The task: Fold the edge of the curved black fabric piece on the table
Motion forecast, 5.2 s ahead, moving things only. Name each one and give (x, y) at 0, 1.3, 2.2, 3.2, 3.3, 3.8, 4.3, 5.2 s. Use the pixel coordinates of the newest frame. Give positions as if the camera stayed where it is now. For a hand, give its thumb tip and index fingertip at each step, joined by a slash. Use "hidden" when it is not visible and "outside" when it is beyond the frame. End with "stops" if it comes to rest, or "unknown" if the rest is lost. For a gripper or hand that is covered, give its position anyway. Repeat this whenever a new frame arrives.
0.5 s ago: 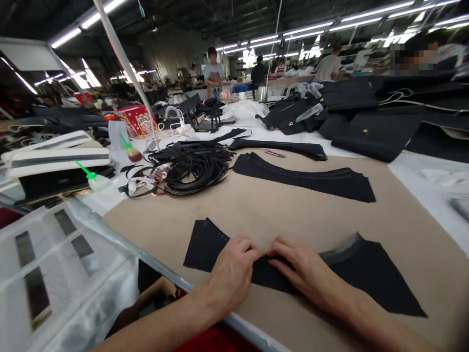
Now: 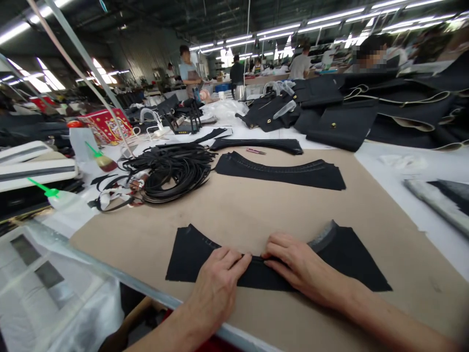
curved black fabric piece: (271, 272) (272, 281) (274, 284) (279, 289) (282, 291) (280, 288) (275, 289) (274, 289)
left hand: (234, 268)/(253, 256) (257, 269)/(272, 262) (258, 277)/(279, 274) (269, 278)/(283, 279) (272, 275)/(286, 274) (278, 296)/(299, 277) (285, 283)/(302, 276) (290, 281)/(307, 278)
right hand: (267, 262)/(270, 267) (282, 270)/(281, 268) (294, 271)/(294, 279) (303, 278)/(309, 282) (304, 278)/(307, 281) (309, 280)/(316, 283) (312, 280)/(313, 279) (321, 281)/(317, 276)

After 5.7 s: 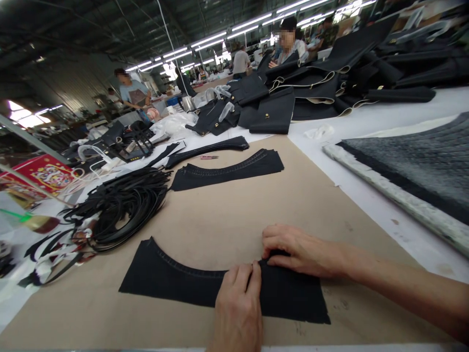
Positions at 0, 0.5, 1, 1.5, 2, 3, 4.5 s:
left hand: (249, 281)/(264, 265) (251, 283)/(266, 260) (253, 279)/(271, 261) (266, 266)/(279, 256) (269, 277)/(280, 257) (271, 272)/(287, 248) (275, 268)/(292, 244)
right hand: (270, 261)/(269, 265) (276, 255)/(277, 262) (280, 253)/(278, 255) (284, 252)/(282, 253) (291, 249)/(292, 253) (303, 240)/(294, 250) (312, 242)/(306, 248)

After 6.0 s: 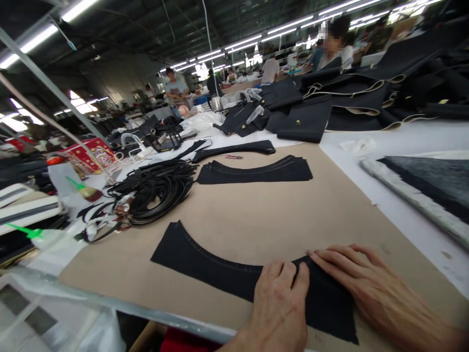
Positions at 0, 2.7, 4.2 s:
curved black fabric piece: (253, 284) (257, 224) (264, 172)
left hand: (291, 287)/(305, 263) (187, 202)/(183, 206) (339, 226)/(342, 220)
right hand: (344, 274)/(311, 259) (277, 205)/(273, 212) unknown

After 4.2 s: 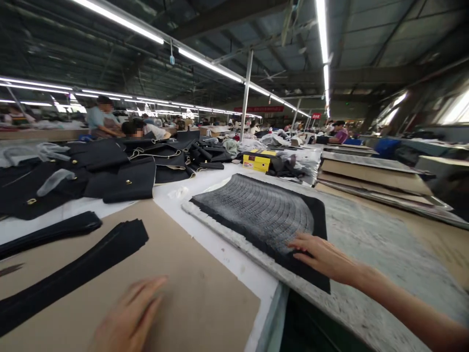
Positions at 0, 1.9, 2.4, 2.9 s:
left hand: (155, 298)/(163, 283) (300, 249)/(312, 244) (302, 250)/(313, 242) (339, 254)/(310, 229)

